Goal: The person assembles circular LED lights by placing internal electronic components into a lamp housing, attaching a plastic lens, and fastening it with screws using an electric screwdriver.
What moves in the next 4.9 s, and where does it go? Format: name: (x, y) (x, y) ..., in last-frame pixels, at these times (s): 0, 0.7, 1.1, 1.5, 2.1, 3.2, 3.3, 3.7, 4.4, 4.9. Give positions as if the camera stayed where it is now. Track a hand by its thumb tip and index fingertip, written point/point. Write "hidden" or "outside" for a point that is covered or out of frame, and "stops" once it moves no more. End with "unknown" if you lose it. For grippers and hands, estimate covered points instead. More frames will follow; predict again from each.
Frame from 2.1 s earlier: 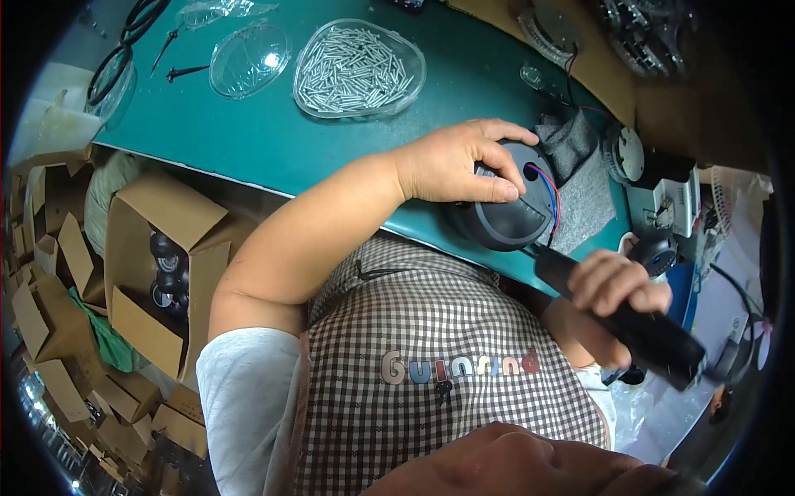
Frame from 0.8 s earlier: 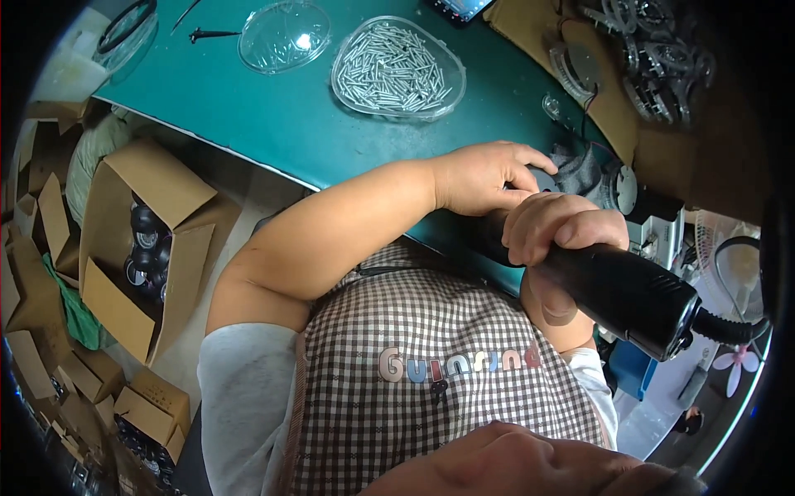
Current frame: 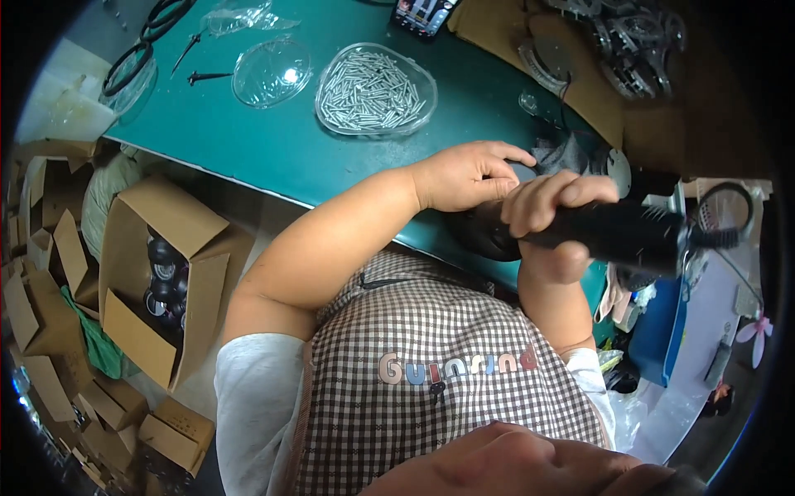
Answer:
assembled round black lamp: (492, 221) (497, 208) (511, 214) (370, 166) (165, 259) hidden hidden hidden hidden hidden
black electric screwdriver: (599, 233) (589, 178) stops
gray cloth: (569, 156) (569, 156) (569, 156) (569, 156) (569, 156) (569, 156) (569, 156) (569, 156) (558, 174) (553, 183)
round white LED module with wires: (545, 62) (545, 62) (545, 62) (545, 62) (545, 62) (544, 61) (541, 61) (603, 70) (433, 179) (396, 141)
left hand: (515, 196)/(519, 198) (488, 191)/(460, 147) (508, 222)/(476, 157) (315, 188)/(340, 118) (136, 272)/(154, 261) (388, 169)/(390, 160) (389, 167)/(390, 159) (387, 158)/(389, 149) (446, 211)/(465, 120) (341, 117)/(413, 94)
right hand: (575, 273)/(568, 194) (564, 214)/(589, 192) (518, 253)/(559, 205) (555, 271)/(590, 211) (590, 226)/(596, 200) (543, 81)/(560, 47) (540, 85)/(553, 48) (594, 112)/(628, 75) (442, 295)/(426, 288) (555, 195)/(571, 175)

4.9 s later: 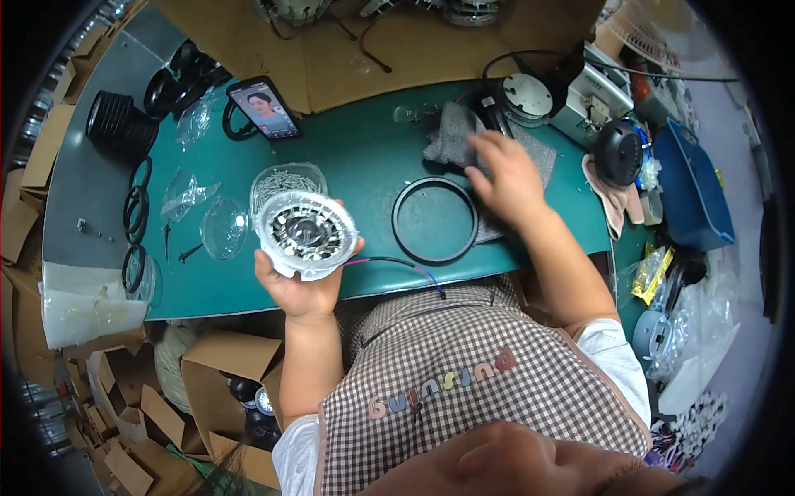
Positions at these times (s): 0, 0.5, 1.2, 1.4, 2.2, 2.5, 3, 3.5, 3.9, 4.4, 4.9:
gray cloth: (478, 155) (513, 133) (481, 142) (497, 128) (492, 138) (482, 125) (480, 159) (472, 161) stops
round white LED module with wires: (306, 233) (341, 210) (454, 163) (476, 168) (464, 168) (471, 175) (337, 175) (207, 257) (207, 254) (203, 264) (188, 270)
stack of black-rimmed lenses: (122, 124) (122, 124) (122, 124) (122, 124) (122, 124) (122, 124) (122, 124) (122, 124) (122, 124) (122, 124) (124, 149)
left hand: (249, 251)/(293, 196) (286, 223)/(329, 178) (428, 141)/(465, 131) (454, 158)/(444, 130) (437, 150)/(444, 124) (448, 167)/(437, 131) (265, 186)/(330, 123) (174, 293)/(190, 241) (175, 284)/(189, 241) (179, 289)/(192, 251) (168, 291)/(198, 247)
right hand: (475, 168)/(474, 141) (543, 113)/(545, 103) (478, 202)/(473, 183) (483, 172)/(479, 157) (481, 192)/(481, 182) (481, 179)/(478, 168) (499, 162)/(490, 150) (447, 116)/(438, 89) (257, 173)/(243, 157) (173, 170)/(167, 158) (138, 145)/(124, 127)

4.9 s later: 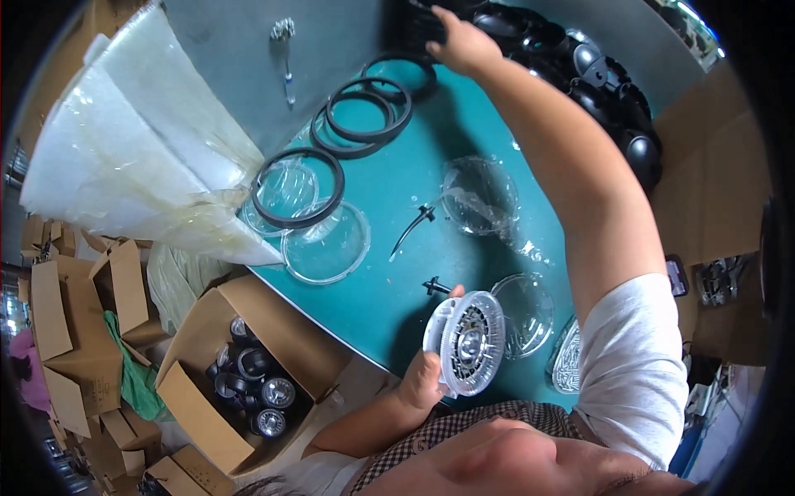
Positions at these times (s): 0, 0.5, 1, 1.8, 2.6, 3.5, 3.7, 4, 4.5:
round white LED module with wires: (467, 342) (468, 347) (471, 340) (459, 317) (450, 310) (573, 464) (576, 471) (580, 474) (577, 461)
stack of black-rimmed lenses: (410, 27) (418, 45) (475, 56) (600, 216) (586, 258) stops
clear lens with black rim: hidden hidden hidden (603, 197) (593, 249) (613, 389) (617, 408) (612, 407) (612, 396)
left hand: (428, 358)/(457, 290) (436, 367)/(461, 299) (442, 359)/(460, 289) (415, 317)/(451, 275) (404, 318)/(433, 269) (571, 487)/(589, 409) (576, 490)/(592, 421) (580, 488)/(594, 430) (575, 483)/(592, 409)
right hand: (430, 46)/(435, 7) (438, 31)/(445, 24) (503, 78)/(506, 69) (608, 278)/(610, 269) (608, 285)/(607, 276) (606, 428)/(607, 421) (608, 437)/(619, 437) (635, 419)/(640, 384) (625, 408)/(624, 388)

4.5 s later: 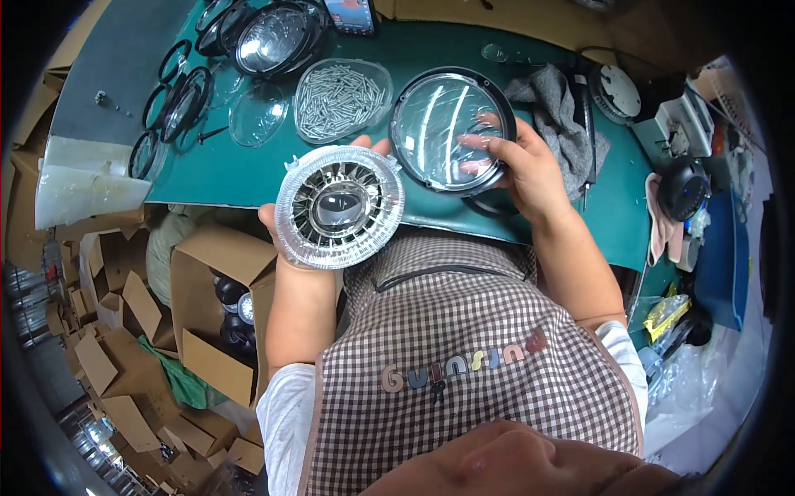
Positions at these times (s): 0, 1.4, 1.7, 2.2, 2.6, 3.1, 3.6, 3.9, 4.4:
round white LED module with wires: (339, 206) (448, 154) (414, 149) (433, 153) (445, 147) (474, 136) (479, 149) (490, 172) (398, 149)
clear lens with black rim: (452, 131) (445, 141) (451, 140) (447, 155) (453, 153) (460, 134) (468, 145) (484, 164) (397, 151)
left hand: (249, 211)/(351, 139) (436, 221)/(445, 119) (428, 199)/(399, 113) (443, 200)/(421, 119) (458, 201)/(420, 121) (412, 136)/(404, 129) (425, 140)/(422, 122) (428, 155)/(424, 132) (352, 145)/(359, 146)
right hand: (491, 141)/(479, 119) (468, 146)/(464, 118) (487, 131)/(480, 111) (492, 135)/(471, 121) (489, 139)/(482, 120) (515, 122)/(502, 99) (530, 134)/(520, 109) (542, 163)/(541, 127) (474, 193)/(469, 138)

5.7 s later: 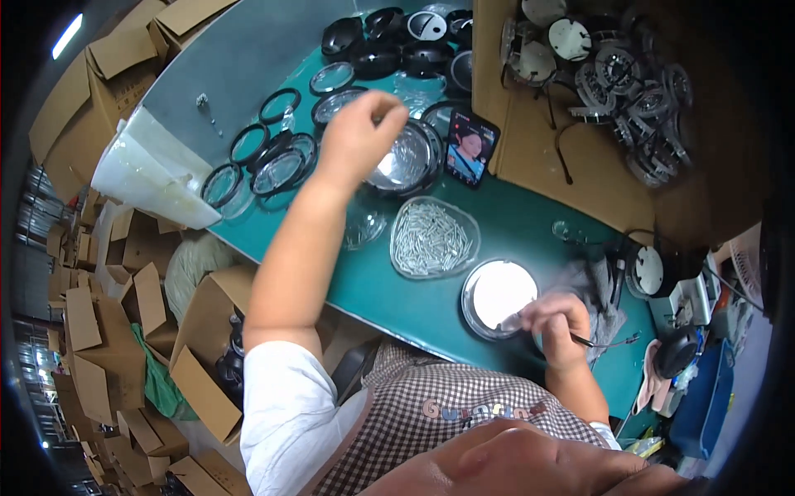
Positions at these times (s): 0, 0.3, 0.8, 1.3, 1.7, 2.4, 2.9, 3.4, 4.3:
round black lamp housing: hidden (436, 58) (409, 53) (434, 212) (491, 309) (489, 294) (490, 296) (501, 307) (500, 296)
left hand: (413, 124)/(404, 116) (435, 81)/(431, 63) (412, 58)/(406, 49) (380, 182)/(393, 161) (482, 302)/(469, 254) (438, 258)/(472, 243) (441, 254)/(480, 248) (465, 263)/(494, 260) (497, 300)/(464, 256)
right hand: (556, 319)/(539, 312) (590, 321)/(551, 272) (552, 284)/(531, 258) (555, 271)/(540, 263) (546, 278)/(538, 279) (534, 312)/(520, 303) (536, 313)/(522, 307) (569, 296)/(538, 271) (517, 326)/(549, 283)

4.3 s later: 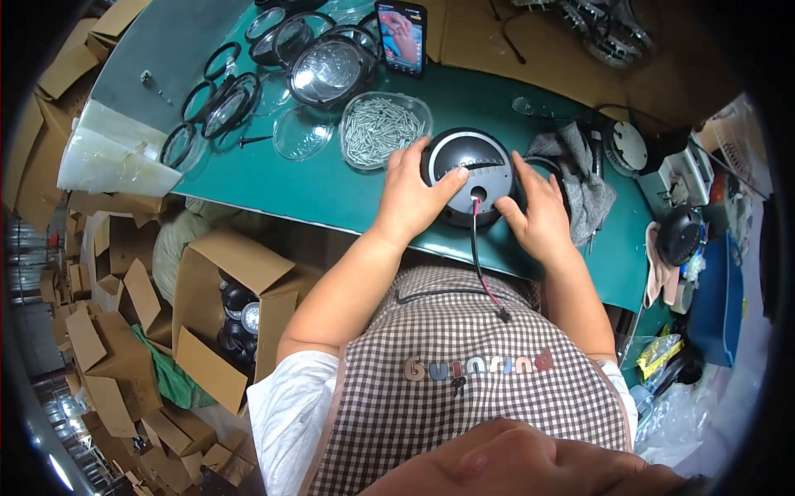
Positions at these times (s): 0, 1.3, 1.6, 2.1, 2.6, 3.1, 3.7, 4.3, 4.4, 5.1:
clear lens with black rim: (467, 186) (504, 220) (516, 222) (516, 223) (516, 226) (518, 229) (517, 230) (528, 232) (525, 233) (498, 204)
round black lamp housing: (467, 175) (470, 216) (475, 217) (481, 218) (482, 221) (485, 226) (484, 226) (497, 226) (494, 228) (493, 235)
left hand: (463, 177)/(421, 142) (474, 290)/(453, 149) (480, 284)/(449, 154) (488, 285)/(453, 154) unknown
right hand: (493, 203)/(519, 156) (506, 275)/(515, 152) (522, 263)/(513, 154) (524, 272)/(509, 158) (523, 274)/(509, 160) (528, 287)/(508, 161) (530, 279)/(506, 161) (545, 277)/(509, 162) (541, 268)/(505, 165) (502, 289)/(524, 187)

